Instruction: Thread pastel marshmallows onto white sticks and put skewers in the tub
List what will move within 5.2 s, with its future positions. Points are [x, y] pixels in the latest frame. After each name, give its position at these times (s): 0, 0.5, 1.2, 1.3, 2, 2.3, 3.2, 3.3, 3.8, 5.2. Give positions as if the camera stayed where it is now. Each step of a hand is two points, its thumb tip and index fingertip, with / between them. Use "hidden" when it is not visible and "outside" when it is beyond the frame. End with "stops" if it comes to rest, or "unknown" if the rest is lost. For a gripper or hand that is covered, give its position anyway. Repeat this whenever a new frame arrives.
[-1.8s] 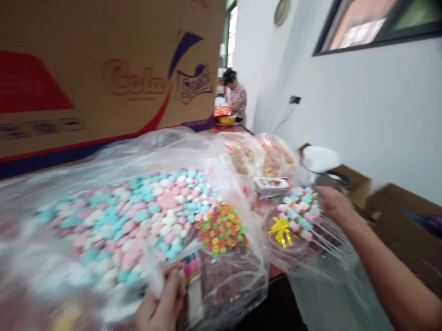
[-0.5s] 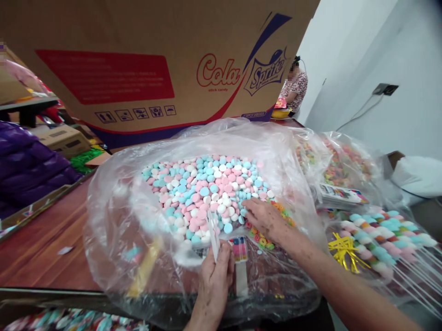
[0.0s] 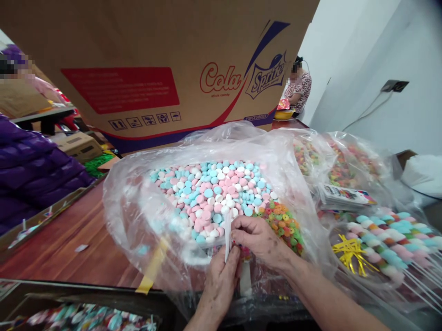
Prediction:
bunch of white sticks: [228, 235] [224, 238] [220, 241] [220, 241] [221, 241] [223, 241] [227, 242] [227, 242] [227, 241] [219, 239]
white skewer stick: hidden hidden [235, 236] [236, 233] [239, 229] [240, 230] [242, 230] [242, 231] [242, 231] [233, 236]
blue marshmallow: hidden hidden [245, 222] [244, 224] [244, 221] [249, 212] [248, 208] [247, 208] [247, 209] [232, 233]
right hand: [233, 235]/[234, 240] [257, 204]/[255, 207] [252, 219]/[247, 221] [249, 222]/[245, 223] [248, 225]/[245, 221] [250, 215]/[251, 208] [252, 214]/[247, 203] [251, 215]/[246, 205] [249, 213]/[246, 205] [235, 238]/[224, 234]

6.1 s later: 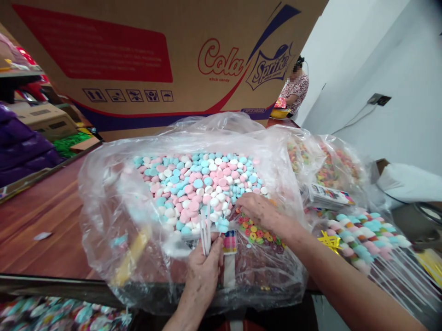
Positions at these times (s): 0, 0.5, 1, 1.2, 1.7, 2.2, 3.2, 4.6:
bunch of white sticks: [206, 234] [208, 234] [211, 236] [215, 233] [215, 233] [213, 234] hidden [205, 235]
orange candy ring: hidden hidden [238, 206] [239, 204] [237, 205] [233, 211] hidden [224, 219]

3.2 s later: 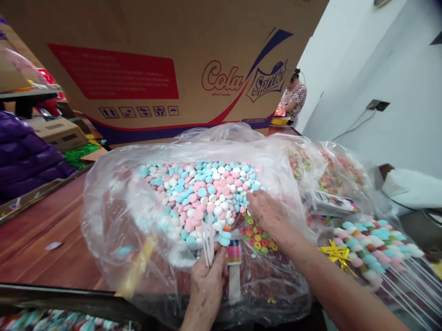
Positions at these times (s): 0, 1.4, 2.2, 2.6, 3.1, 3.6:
bunch of white sticks: hidden [210, 243] [221, 241] stops
white skewer stick: hidden [226, 232] [236, 229] [237, 230] [234, 230] [233, 231]
orange candy ring: hidden [228, 228] [238, 225] [238, 225] [234, 230] [233, 230]
blue marshmallow: hidden [239, 221] [246, 209] [245, 208] [239, 211] [234, 219]
right hand: [254, 204]/[247, 203] [242, 225]/[234, 215] [248, 210]/[250, 206] [246, 207]/[247, 205] [243, 212]/[238, 208] [241, 221]/[230, 212]

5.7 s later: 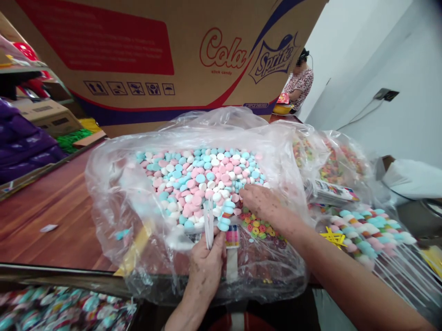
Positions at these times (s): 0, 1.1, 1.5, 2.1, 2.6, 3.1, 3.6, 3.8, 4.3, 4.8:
bunch of white sticks: [209, 227] [209, 228] [211, 228] [216, 228] [217, 228] [224, 229] [220, 228] [217, 227] [204, 228] [203, 229]
white skewer stick: [227, 215] [226, 217] [228, 217] [233, 219] [234, 219] [236, 219] [232, 218] [230, 221] [223, 217] [222, 218]
blue marshmallow: [224, 224] [224, 225] [225, 225] [228, 227] [229, 227] [232, 228] [229, 227] [227, 228] [220, 226] [219, 226]
orange candy ring: [227, 215] [227, 216] [228, 216] [232, 219] [233, 219] [236, 220] [232, 219] [230, 221] [222, 218] [222, 218]
blue marshmallow: [229, 207] [229, 208] [231, 209] [235, 211] [236, 212] [238, 212] [234, 211] [233, 214] [225, 210] [224, 210]
yellow candy ring: hidden hidden [242, 203] [247, 198] [244, 199] [244, 200] [237, 204] [235, 207] [226, 203] [225, 202]
left hand: [224, 232]/[225, 242] [224, 232]/[225, 234] [226, 232]/[226, 236] [229, 235]/[231, 244] [228, 234]/[232, 242] [229, 235]/[230, 251] [226, 235]/[230, 243] [226, 234]/[229, 240] [221, 232]/[222, 240] [223, 230]/[223, 240]
right hand: [245, 201]/[242, 201] [247, 218]/[238, 216] [244, 207]/[242, 209] [247, 199]/[249, 198] [244, 199]/[246, 197] [244, 202]/[240, 197] [245, 207]/[235, 200] [244, 210]/[234, 205] [247, 187]/[240, 184] [238, 198]/[236, 199]

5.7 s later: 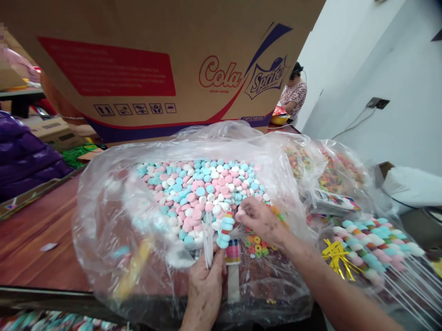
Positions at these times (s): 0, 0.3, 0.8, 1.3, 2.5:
bunch of white sticks: [209, 245] [219, 243] [219, 242] [220, 244] [212, 241]
white skewer stick: [225, 232] [234, 231] [233, 231] [235, 232] [231, 230]
blue marshmallow: [227, 224] [235, 227] [234, 226] [236, 227] [231, 226]
yellow candy ring: [229, 216] [238, 219] [237, 217] [238, 219] hidden
left hand: [224, 247]/[226, 255] [227, 250]/[231, 257] [227, 250]/[230, 248] [228, 251]/[233, 257] [227, 247]/[225, 266]
right hand: [239, 216]/[238, 213] [243, 209]/[242, 202] [248, 209]/[238, 206] [247, 211]/[237, 210] [243, 216]/[241, 196]

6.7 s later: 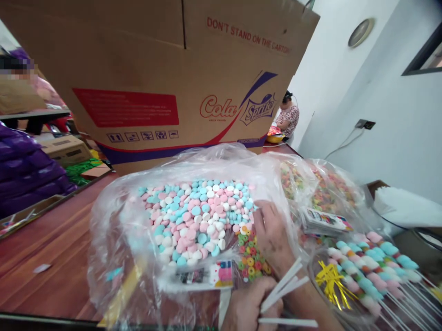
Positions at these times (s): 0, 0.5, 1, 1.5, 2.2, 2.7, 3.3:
bunch of white sticks: [282, 292] [317, 321] [290, 283] [216, 250] [198, 246] [206, 246] [206, 247]
left hand: [280, 301]/[288, 302] [297, 319]/[300, 284] [286, 295]/[297, 302] [229, 264]/[228, 289] [214, 245]/[212, 260] [220, 255]/[221, 266] [221, 254]/[222, 258]
right hand: [257, 210]/[250, 203] [255, 195]/[255, 186] [253, 200]/[253, 191] [225, 255]/[223, 260] [233, 230]/[226, 233] [239, 228]/[234, 232] [236, 229]/[231, 230]

